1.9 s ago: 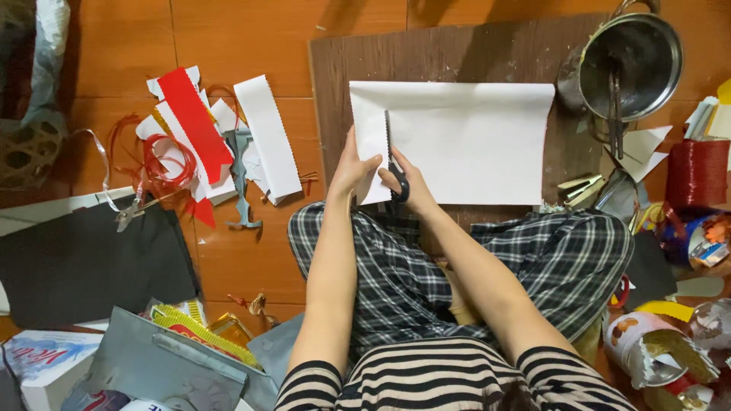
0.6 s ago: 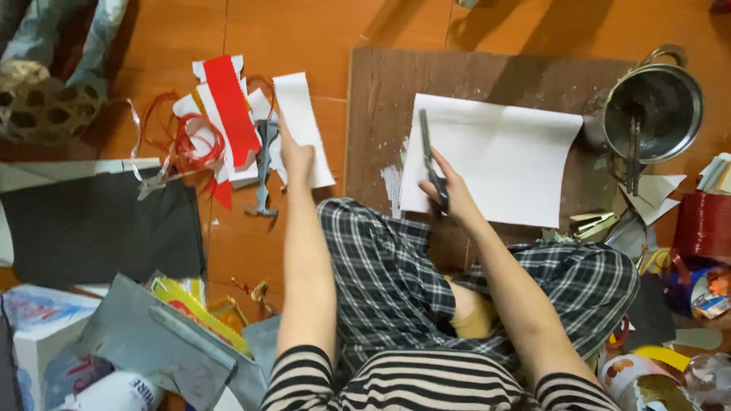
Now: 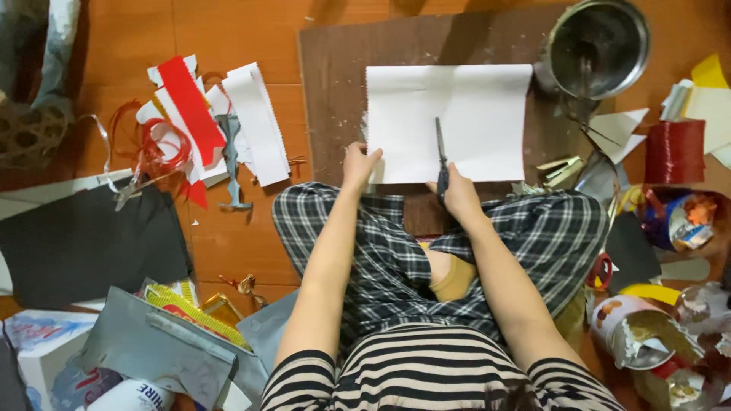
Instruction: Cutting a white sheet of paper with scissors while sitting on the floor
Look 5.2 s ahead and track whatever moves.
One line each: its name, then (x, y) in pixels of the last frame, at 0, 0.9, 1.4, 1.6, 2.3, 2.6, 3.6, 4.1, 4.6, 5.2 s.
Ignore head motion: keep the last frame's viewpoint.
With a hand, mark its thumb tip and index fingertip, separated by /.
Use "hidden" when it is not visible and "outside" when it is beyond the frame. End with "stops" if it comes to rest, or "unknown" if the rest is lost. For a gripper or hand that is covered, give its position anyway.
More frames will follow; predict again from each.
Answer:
black-handled pinking scissors: (442, 163) (407, 192) (404, 193) (403, 195) (403, 191) (406, 171) (412, 142) (418, 133) (412, 125) (460, 169)
folded white paper sheet: (447, 123) (436, 103) (440, 111) (440, 110) (442, 126) (445, 137) (454, 144) (461, 147) (469, 150) (460, 155)
white paper strip: hidden hidden hidden hidden hidden hidden hidden hidden (395, 139) (247, 140)
left hand: (382, 152)/(363, 145) (388, 155)/(359, 127) (392, 157)/(365, 126) (393, 156)/(365, 125) (394, 154)/(363, 123) (393, 160)/(367, 124) (399, 160)/(376, 120) (401, 163)/(383, 123) (403, 165)/(384, 119) (282, 154)/(251, 130)
right hand: (425, 184)/(450, 165) (397, 206)/(404, 178) (394, 205)/(400, 178) (385, 211)/(399, 180) (388, 200)/(401, 172) (392, 181)/(401, 159) (394, 153)/(408, 127) (394, 148)/(413, 118) (392, 137)/(416, 109) (441, 183)/(466, 160)

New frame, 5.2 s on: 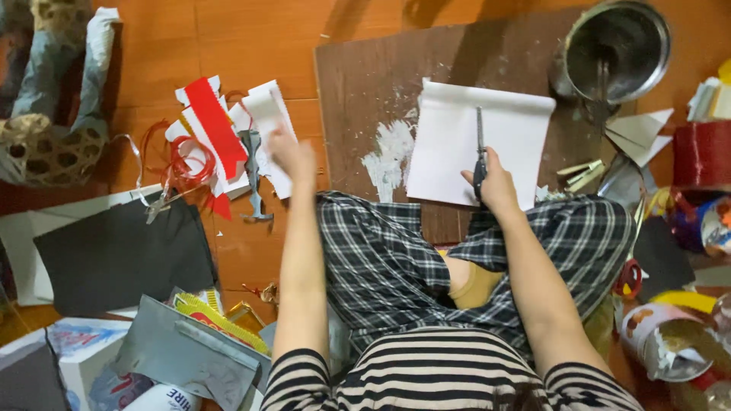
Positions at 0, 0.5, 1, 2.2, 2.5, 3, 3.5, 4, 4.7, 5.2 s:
black-handled pinking scissors: (480, 158) (477, 155) (452, 178) (427, 178) (430, 166) (434, 143) (436, 135) (442, 119) (442, 146) (461, 163)
folded white paper sheet: (480, 144) (483, 139) (436, 90) (451, 107) (455, 124) (460, 129) (464, 131) (477, 129) (453, 141) (453, 141)
white paper strip: hidden hidden hidden hidden hidden hidden hidden (417, 131) (273, 120) (268, 143)
left hand: (305, 147)/(276, 124) (429, 167)/(415, 160) (403, 148)/(375, 121) (415, 156)/(386, 122) (415, 162)/(388, 124) (421, 167)/(394, 132) (420, 165)/(396, 127) (423, 163)/(400, 125) (292, 149)/(257, 128) (391, 169)/(386, 160)
right hand: (460, 172)/(486, 149) (459, 171)/(483, 148) (444, 200)/(453, 168) (409, 190)/(424, 161) (417, 178)/(428, 155) (421, 152)/(428, 135) (414, 146)/(430, 121) (419, 127)/(437, 103) (427, 162)/(440, 123) (445, 182)/(463, 176)

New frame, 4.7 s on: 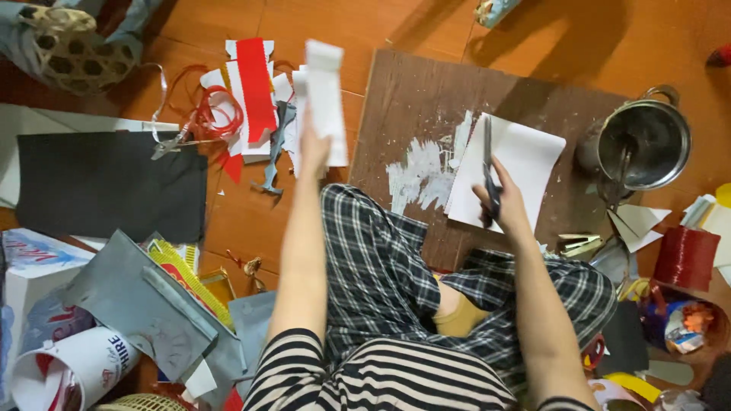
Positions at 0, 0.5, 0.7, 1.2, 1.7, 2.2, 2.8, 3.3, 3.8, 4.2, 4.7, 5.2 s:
black-handled pinking scissors: (488, 175) (490, 197) (492, 201) (510, 210) (469, 234) (456, 218) (462, 212) (470, 205) (480, 189) (488, 175) (489, 166) (484, 192)
folded white paper sheet: (508, 174) (508, 174) (514, 178) (506, 153) (487, 129) (505, 147) (501, 157) (498, 174) (506, 177) (505, 179) (508, 184) (487, 185)
white paper strip: (326, 103) (311, 122) (311, 122) (311, 122) (311, 122) (311, 122) (311, 122) (311, 122) (311, 122) (311, 122) (311, 122) hidden
white paper strip: hidden hidden hidden hidden hidden hidden hidden hidden hidden hidden (464, 174) (332, 104)
left hand: (336, 135)/(311, 104) (421, 184)/(419, 174) (460, 202)/(449, 198) (448, 186)/(442, 178) (442, 172)/(428, 148) (457, 188)/(433, 151) (454, 194)/(433, 157) (462, 191)/(445, 157) (469, 197)/(454, 158) (464, 199)/(453, 160) (461, 199)/(450, 160) (343, 128)/(319, 90)
right hand: (470, 185)/(491, 154) (470, 211)/(487, 210) (473, 213)/(493, 212) (489, 210)/(516, 206) (458, 248)/(477, 212) (439, 228)/(456, 203) (449, 217)/(464, 199) (453, 210)/(468, 194) (467, 190)/(477, 177) (470, 176)/(483, 163) (468, 166)/(487, 153) (466, 201)/(483, 173)

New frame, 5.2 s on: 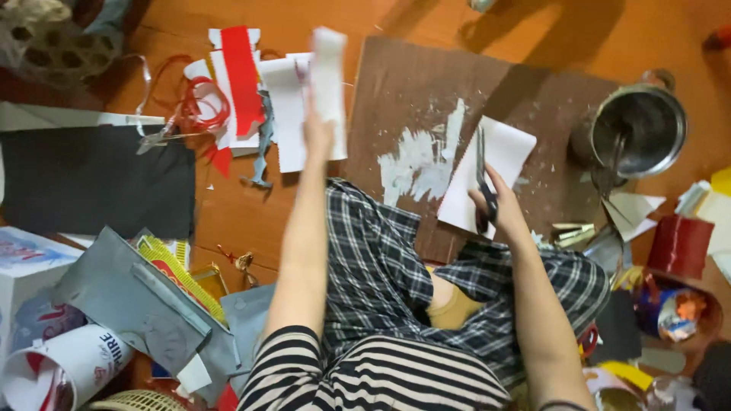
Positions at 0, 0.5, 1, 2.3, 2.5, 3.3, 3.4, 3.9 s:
black-handled pinking scissors: (483, 183) (497, 202) (501, 206) (457, 228) (447, 210) (444, 203) stops
folded white paper sheet: (489, 176) (489, 176) (493, 178) (441, 119) (449, 127) (448, 145) (446, 145) (448, 162)
white paper strip: (328, 94) (305, 115) stops
left hand: (339, 118)/(314, 79) (307, 129)/(280, 99) (454, 200)/(445, 193) (435, 161)/(403, 136) (443, 172)/(412, 143) (439, 187)/(414, 158) (439, 188)/(412, 159) (433, 181)/(416, 154)
right hand: (465, 193)/(482, 164) (474, 202)/(506, 187) (478, 205)/(506, 203) (441, 251)/(452, 215) (429, 231)/(445, 193) (430, 212)/(443, 191) stops

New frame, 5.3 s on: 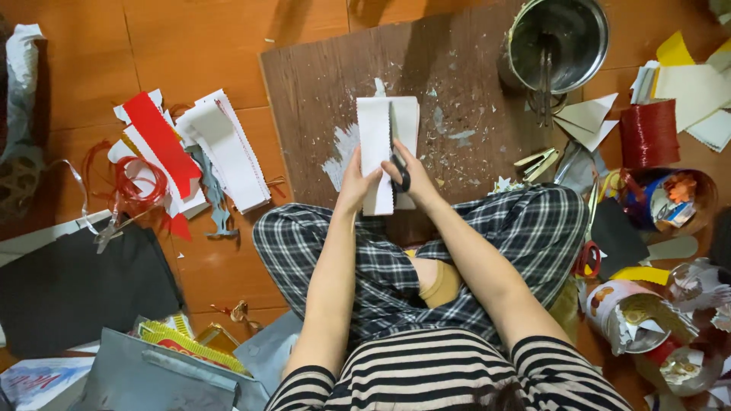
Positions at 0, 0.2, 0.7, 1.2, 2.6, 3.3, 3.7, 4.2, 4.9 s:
black-handled pinking scissors: (395, 153) (397, 143) (434, 171) (428, 169) (528, 82) stops
folded white paper sheet: (394, 146) (406, 147) (406, 150) (411, 132) (221, 134) hidden hidden hidden hidden
long white paper strip: hidden (378, 156) (407, 149) (415, 130) (226, 133) (232, 148) (206, 137) (219, 106) (406, 222)
left hand: (385, 172)/(361, 140) (389, 173)/(367, 141) (401, 163)/(383, 138) (413, 170)/(396, 157) (237, 112)/(228, 94) (204, 93)/(167, 95) (175, 85)/(129, 79) (234, 106)/(171, 93) (373, 138)/(365, 126)
right hand: (376, 163)/(392, 135) (375, 152)/(393, 125) (424, 170)/(425, 175) (414, 173)/(420, 187) (535, 130)/(543, 123) (539, 122)/(539, 108) (535, 117)/(537, 107) (437, 136)/(427, 115) (432, 288)/(435, 285)

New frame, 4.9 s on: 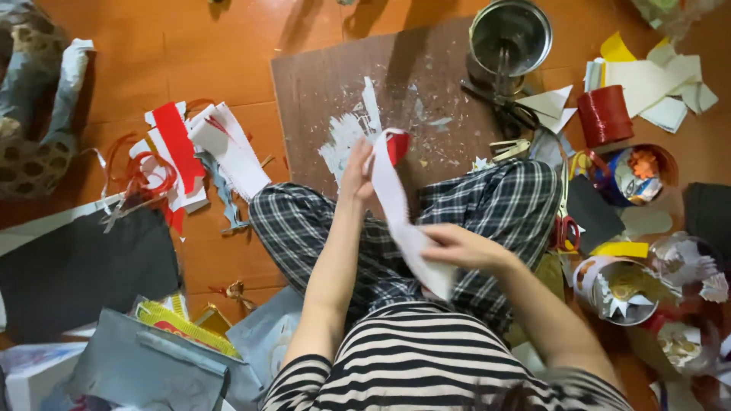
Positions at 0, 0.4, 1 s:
long white paper strip: (400, 217) (511, 273) (450, 209)
left hand: (370, 144)/(364, 140) (414, 205)/(407, 175) (385, 155)/(356, 119)
right hand: (421, 258)/(424, 257) (606, 341)/(594, 332) outside

